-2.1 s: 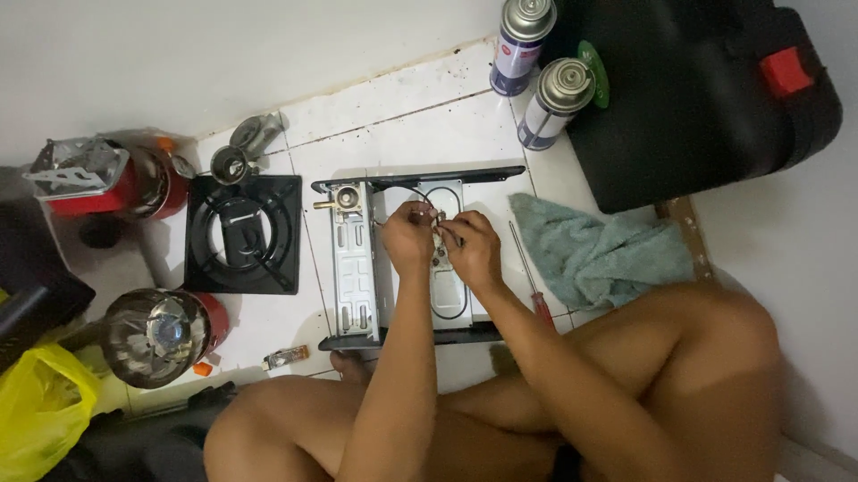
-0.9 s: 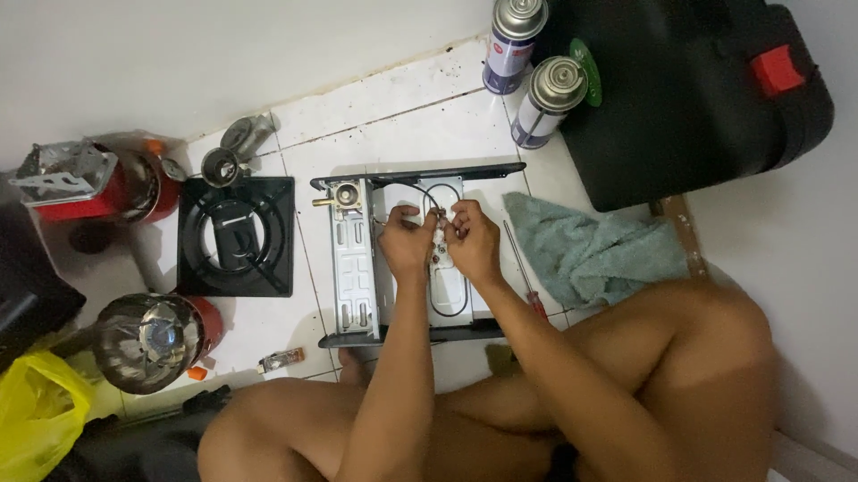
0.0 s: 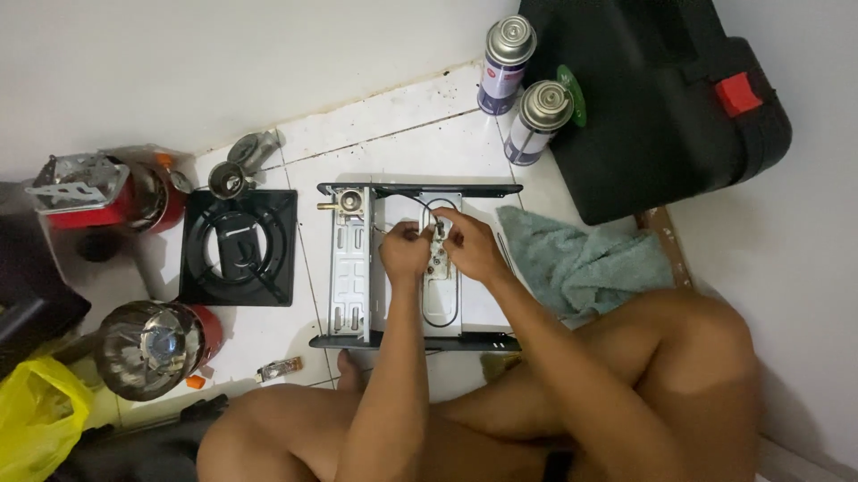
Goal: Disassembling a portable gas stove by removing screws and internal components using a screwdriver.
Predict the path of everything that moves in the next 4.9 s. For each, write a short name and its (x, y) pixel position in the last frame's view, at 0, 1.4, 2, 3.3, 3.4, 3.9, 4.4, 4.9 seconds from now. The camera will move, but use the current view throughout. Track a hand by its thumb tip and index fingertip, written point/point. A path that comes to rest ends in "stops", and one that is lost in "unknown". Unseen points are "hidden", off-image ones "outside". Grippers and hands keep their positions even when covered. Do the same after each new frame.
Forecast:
metal stove chassis with black side panels: (416, 266) (411, 272) (386, 223) (388, 236) stops
metal burner body with tube: (236, 173) (236, 173) (236, 173) (229, 166) (234, 165) (255, 165) (147, 184) (96, 263)
left hand: (430, 230)/(420, 230) (378, 356)/(356, 355) (331, 270)/(308, 247) (245, 192)/(210, 171) (248, 192)/(214, 172) (276, 188)/(245, 160) (196, 193)/(156, 168) (69, 273)/(101, 249)
right hand: (449, 245)/(434, 216) (488, 186)/(487, 186) (488, 239)/(493, 248) (509, 238)/(515, 233) (507, 236)/(512, 231) (502, 239)/(506, 236) (498, 243)/(502, 236) (272, 162)/(281, 155)

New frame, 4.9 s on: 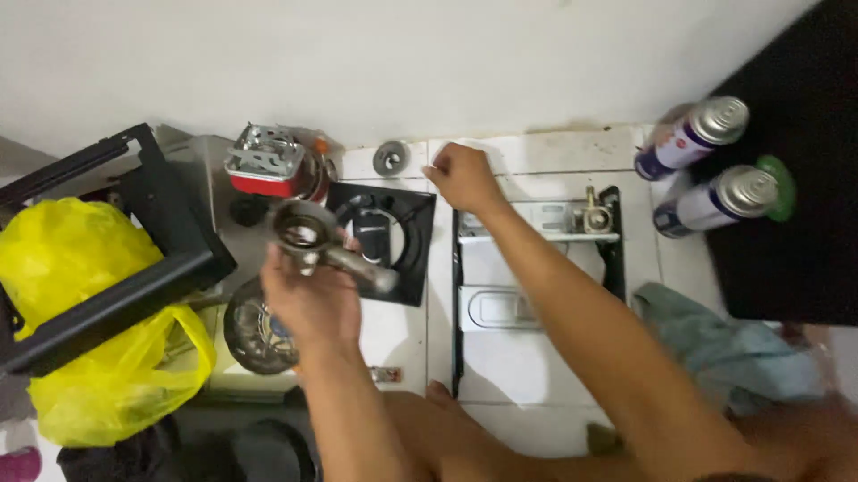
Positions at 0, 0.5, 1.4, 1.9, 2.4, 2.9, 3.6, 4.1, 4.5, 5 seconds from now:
metal burner body with tube: (319, 244) (361, 225) (579, 381) (587, 390) (590, 397) (607, 405) (600, 402) stops
round perforated burner cap: (391, 158) (401, 156) (584, 349) (598, 364) (603, 370) (617, 373) (610, 373) stops
left hand: (268, 243)/(290, 225) (313, 194)/(353, 210) (539, 315)/(563, 323) (555, 325)/(580, 329) (563, 333)/(583, 329) (589, 345)/(606, 336) (567, 335)/(598, 336) (570, 336)/(600, 335) (574, 338)/(600, 334) (575, 336)/(587, 327)
right hand: (429, 173)/(436, 168) (421, 151)/(421, 158) (603, 338)/(602, 327) (619, 352)/(625, 340) (609, 371)/(617, 362) (612, 364)/(616, 364) (614, 367)/(615, 366) (616, 367)/(619, 366) (616, 369)/(618, 364) (618, 380)/(612, 370)

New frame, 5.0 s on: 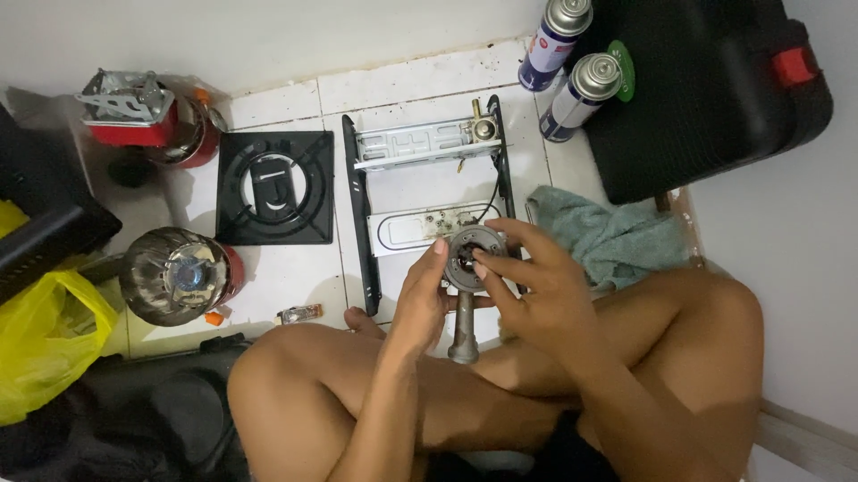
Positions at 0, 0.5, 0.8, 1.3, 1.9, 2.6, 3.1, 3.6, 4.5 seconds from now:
metal burner body with tube: (468, 289) (467, 292) (468, 294) (469, 294) (451, 277) (438, 271) (442, 273) stops
round perforated burner cap: (473, 257) (470, 258) (471, 261) (472, 261) (451, 246) (443, 243) (450, 245) stops
red-handled screwdriver: hidden hidden hidden hidden (556, 278) (580, 237) (558, 286) (551, 279) (540, 288)
left hand: (444, 233)/(470, 231) (428, 240)/(464, 233) (418, 239)/(466, 234) (426, 241)/(468, 234) (442, 248)/(450, 231) (420, 230)/(435, 223) (432, 235)/(442, 224) (436, 235)/(449, 225) (436, 238)/(450, 224)
right hand: (482, 264)/(473, 255) (467, 293)/(472, 255) (465, 296)/(474, 258) (466, 295)/(471, 270) (532, 239)/(549, 218) (601, 264)/(599, 250) (591, 310)/(597, 293) (581, 303)/(586, 283) (572, 318)/(579, 272)

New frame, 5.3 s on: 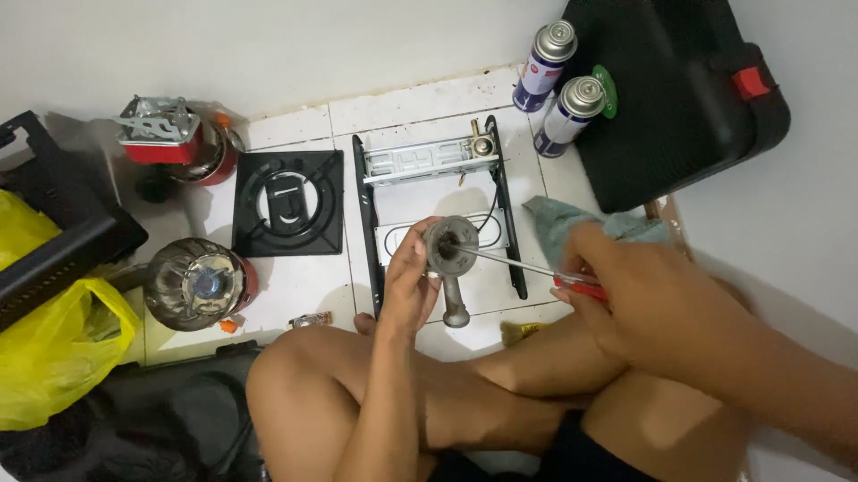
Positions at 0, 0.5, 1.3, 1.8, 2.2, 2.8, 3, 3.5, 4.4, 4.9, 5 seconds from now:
metal burner body with tube: (449, 268) (429, 264) (414, 260) (412, 261) (410, 272) (409, 266) (408, 267) (397, 273) (415, 263) (408, 251) (402, 249)
round perforated burner cap: (453, 245) (437, 248) (429, 250) (429, 250) (428, 259) (428, 264) (427, 266) (410, 263) (433, 261) (410, 231) (401, 230)
red-handled screwdriver: (539, 270) (525, 274) (519, 272) (514, 271) (516, 284) (502, 298) (505, 299) (493, 292) (506, 283) (585, 235) (579, 233)
left hand: (420, 242)/(442, 221) (415, 249)/(434, 211) (418, 265)/(428, 215) (409, 248)/(426, 216) (413, 250)/(430, 226) (425, 255)/(433, 235) (426, 261)/(433, 237) (388, 241)/(406, 230) (430, 241)/(438, 228) (425, 226)/(397, 210) (413, 225)/(383, 211)
right hand: (572, 295)/(581, 272) (540, 311)/(567, 268) (548, 292)/(545, 264) (536, 284)/(544, 265) (543, 304)/(544, 282) (531, 317)/(549, 328) (536, 307)/(553, 344) (504, 305)/(534, 307) (529, 280)/(549, 318) (598, 244)/(603, 248) (592, 241)/(612, 231)

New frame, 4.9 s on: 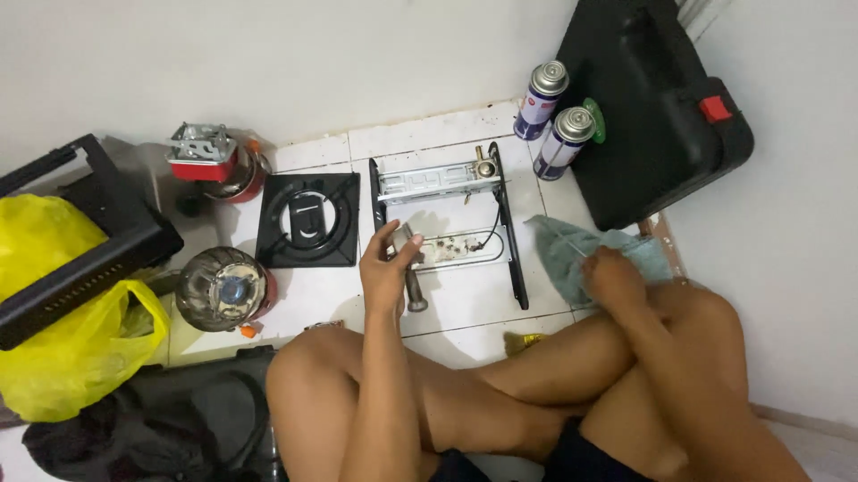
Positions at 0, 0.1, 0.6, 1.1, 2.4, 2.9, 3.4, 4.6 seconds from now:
metal stove chassis with black side panels: (444, 224) (444, 224) (444, 224) (440, 222) (446, 221) (442, 213) (396, 217) (464, 212)
metal burner body with tube: (406, 261) (401, 259) (450, 256) (468, 253) (458, 230) (458, 235) (481, 254) (462, 260)
round perforated burner cap: (409, 242) (400, 242) (455, 247) (467, 267) (455, 244) (465, 249) (495, 264) (465, 271)
red-handled screwdriver: (576, 250) (569, 248) (537, 276) stops
left hand: (422, 237)/(397, 223) (411, 237)/(385, 225) (475, 273)/(446, 230) (397, 248)/(378, 240) (393, 277)/(383, 267) (404, 262)/(396, 259) (399, 258)/(354, 245) (540, 243)/(511, 219)
right hand: (589, 259)/(595, 263) (583, 256)/(602, 247) (473, 240)/(455, 266) (452, 259)/(464, 245) (441, 234)/(459, 226) (446, 241)/(454, 231) (496, 240)/(481, 241) (500, 222)/(473, 235)

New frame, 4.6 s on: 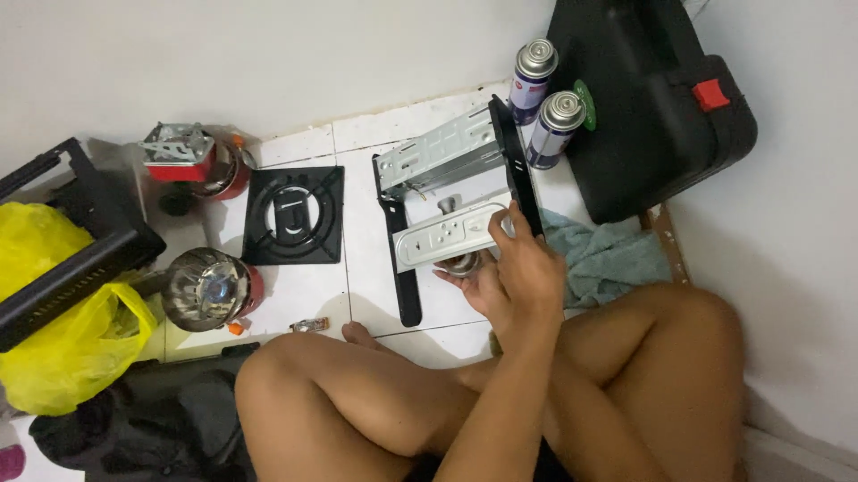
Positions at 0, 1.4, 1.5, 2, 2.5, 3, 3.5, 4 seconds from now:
metal stove chassis with black side panels: (456, 205) (451, 210) (449, 210) (447, 210) (454, 176) (418, 181) stops
metal burner body with tube: (456, 254) (438, 213) (435, 213) (435, 210) (438, 178) (445, 222) (438, 200) (441, 199)
round perforated burner cap: (460, 266) hidden hidden hidden hidden (460, 228) (458, 201) (462, 201)
left hand: (531, 240)/(497, 215) (430, 267)/(428, 222) (428, 267)/(426, 222) (425, 272)/(424, 226) (415, 253)/(412, 196) (394, 242)/(393, 187) (397, 246)/(407, 199) (401, 244)/(410, 194)
right hand: (494, 215)/(469, 227) (464, 235)/(448, 237) (462, 234)/(447, 237) (462, 222)/(444, 224) (476, 203)/(453, 200) (471, 202)/(449, 211) (469, 187)/(458, 175) (476, 181)/(460, 176)

